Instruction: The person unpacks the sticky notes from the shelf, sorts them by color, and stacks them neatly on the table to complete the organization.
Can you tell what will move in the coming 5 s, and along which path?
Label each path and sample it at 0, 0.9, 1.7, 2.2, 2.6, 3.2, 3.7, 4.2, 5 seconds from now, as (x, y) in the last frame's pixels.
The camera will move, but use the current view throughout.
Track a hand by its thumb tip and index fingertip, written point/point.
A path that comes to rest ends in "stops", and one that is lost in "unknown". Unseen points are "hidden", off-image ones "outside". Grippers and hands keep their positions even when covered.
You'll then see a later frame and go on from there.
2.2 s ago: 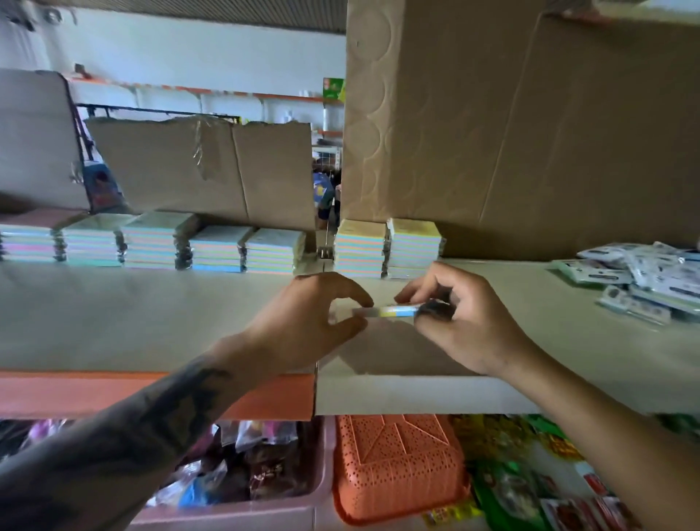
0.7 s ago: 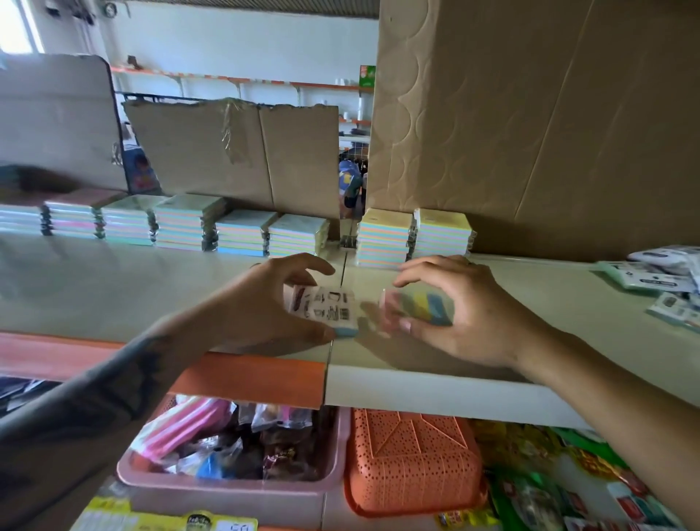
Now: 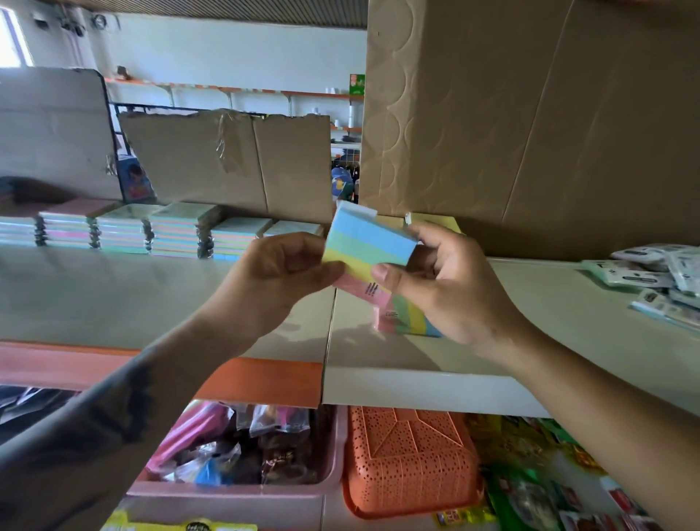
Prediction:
striped multicolor sticky note pack: (366, 254) (324, 298) (225, 287) (32, 266) outside outside outside outside outside
striped multicolor sticky note pack: (407, 319) (407, 319) (316, 304) (83, 276) outside outside outside outside outside
left hand: (343, 278)/(341, 266) (325, 339)/(336, 264) (211, 323)/(233, 258) outside/(30, 235) outside outside outside outside outside
right hand: (373, 269)/(378, 239) (342, 338)/(349, 274) (310, 331)/(306, 274) (82, 305)/(102, 261) outside/(11, 264) outside outside outside outside

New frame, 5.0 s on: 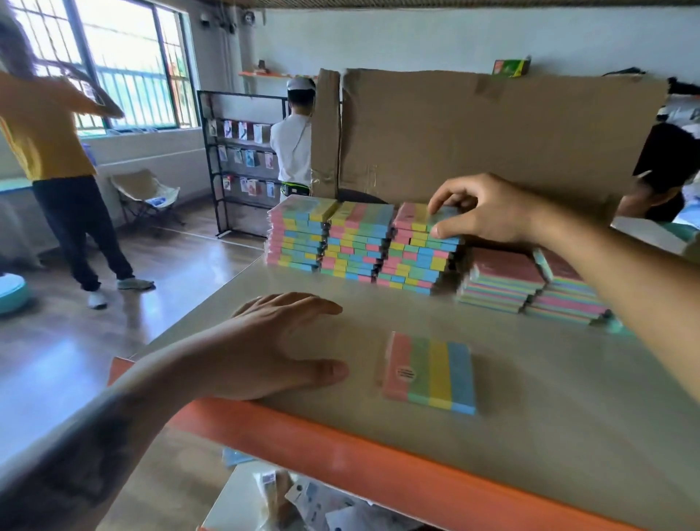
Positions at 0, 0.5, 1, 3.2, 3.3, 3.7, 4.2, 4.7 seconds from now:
striped multicolor sticky note pack: (429, 372) (429, 372) (426, 371) (370, 210) stops
left hand: (344, 369)/(345, 299) (348, 365)/(350, 296) (379, 381)/(379, 306) unknown
right hand: (427, 238)/(429, 217) (438, 242)/(439, 214) (431, 404)/(424, 343) (384, 388)/(383, 304) (382, 386)/(383, 306) (437, 425)/(439, 335) unknown

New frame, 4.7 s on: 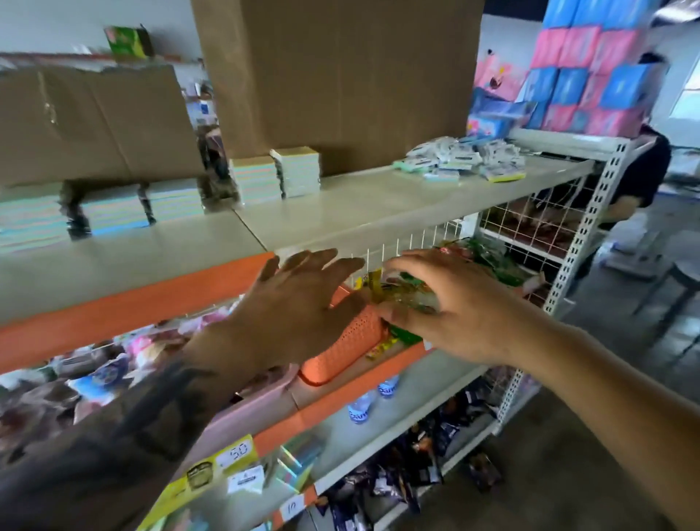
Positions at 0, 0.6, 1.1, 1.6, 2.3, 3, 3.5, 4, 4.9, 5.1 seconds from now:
yellow sticky note pack: hidden (464, 155) (464, 155) (462, 155) (439, 155) (268, 208) (178, 241) (153, 234) (126, 201) (131, 202)
striped multicolor sticky note pack: hidden (504, 170) (504, 170) (512, 164) (496, 160) (363, 188) (267, 209) (222, 222) (218, 227) (218, 227)
left hand: (368, 289)/(365, 253) (461, 190)/(448, 171) (484, 173)/(461, 157) (476, 169)/(463, 146) (458, 167)/(434, 144) (295, 230)/(258, 189) (201, 260)/(171, 220) (170, 250)/(163, 222) (123, 198)/(117, 222) (118, 209)/(113, 216)
right hand: (379, 309)/(381, 257) (477, 198)/(479, 182) (497, 172)/(488, 165) (508, 175)/(493, 166) (493, 175)/(477, 162) (372, 207)/(338, 197) (267, 232)/(248, 213) (222, 248)/(202, 230) (155, 208)/(150, 191) (157, 206)/(146, 185)

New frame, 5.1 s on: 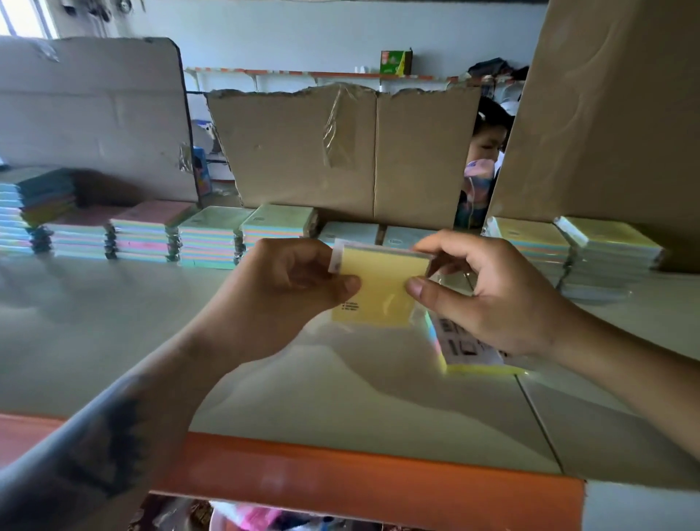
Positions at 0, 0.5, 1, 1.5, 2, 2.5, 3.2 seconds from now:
yellow sticky note pack: (377, 285) (490, 294) (550, 212) (532, 224) (552, 225) stops
striped multicolor sticky note pack: (472, 345) (472, 345) (483, 337) (477, 335) (478, 302) (511, 313) (465, 277)
left hand: (360, 290)/(349, 289) (463, 278)/(445, 298) (509, 375)/(474, 293) (487, 373)/(465, 296) (481, 326)/(457, 279) (490, 318)/(479, 311) (462, 302)/(441, 277)
right hand: (403, 291)/(402, 260) (483, 351)/(485, 265) (544, 248)/(534, 197) (535, 251)/(519, 230) (521, 342)/(496, 299) (529, 296)/(527, 275) (456, 338)/(471, 227)

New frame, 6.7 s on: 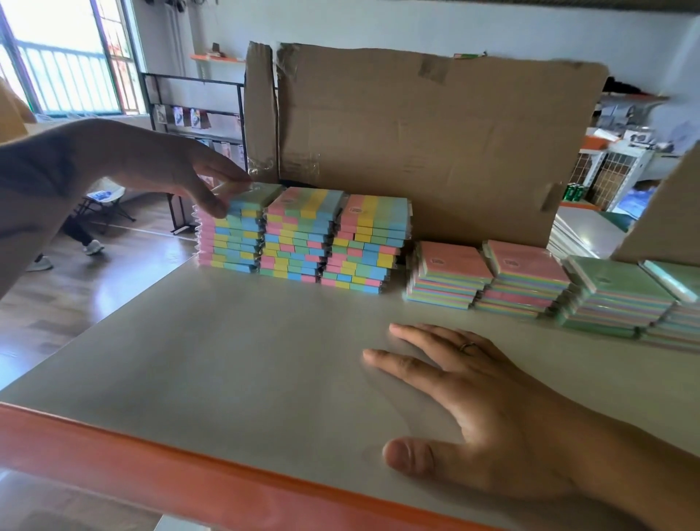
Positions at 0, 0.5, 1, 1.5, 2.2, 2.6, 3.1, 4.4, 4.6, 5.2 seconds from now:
right hand: (389, 462)/(359, 344) (393, 464)/(362, 344) (458, 456)/(419, 328) unknown

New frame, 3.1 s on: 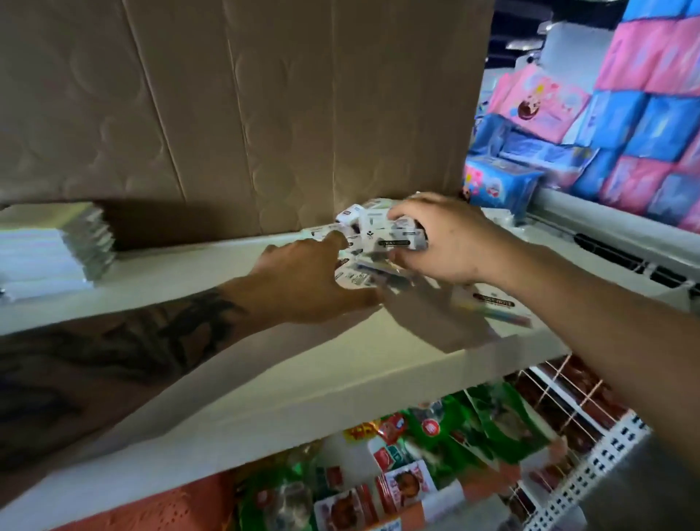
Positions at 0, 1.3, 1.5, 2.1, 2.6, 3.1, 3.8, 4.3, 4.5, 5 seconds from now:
blue sticky note pack: (359, 275) outside outside outside outside outside hidden hidden hidden outside
white-labeled sticky note pack: (392, 232) (46, 349) outside outside hidden hidden hidden hidden hidden hidden
left hand: (391, 288)/(361, 238) outside outside outside outside unknown
right hand: (386, 257)/(385, 219) (100, 381)/(54, 311) outside outside outside outside unknown

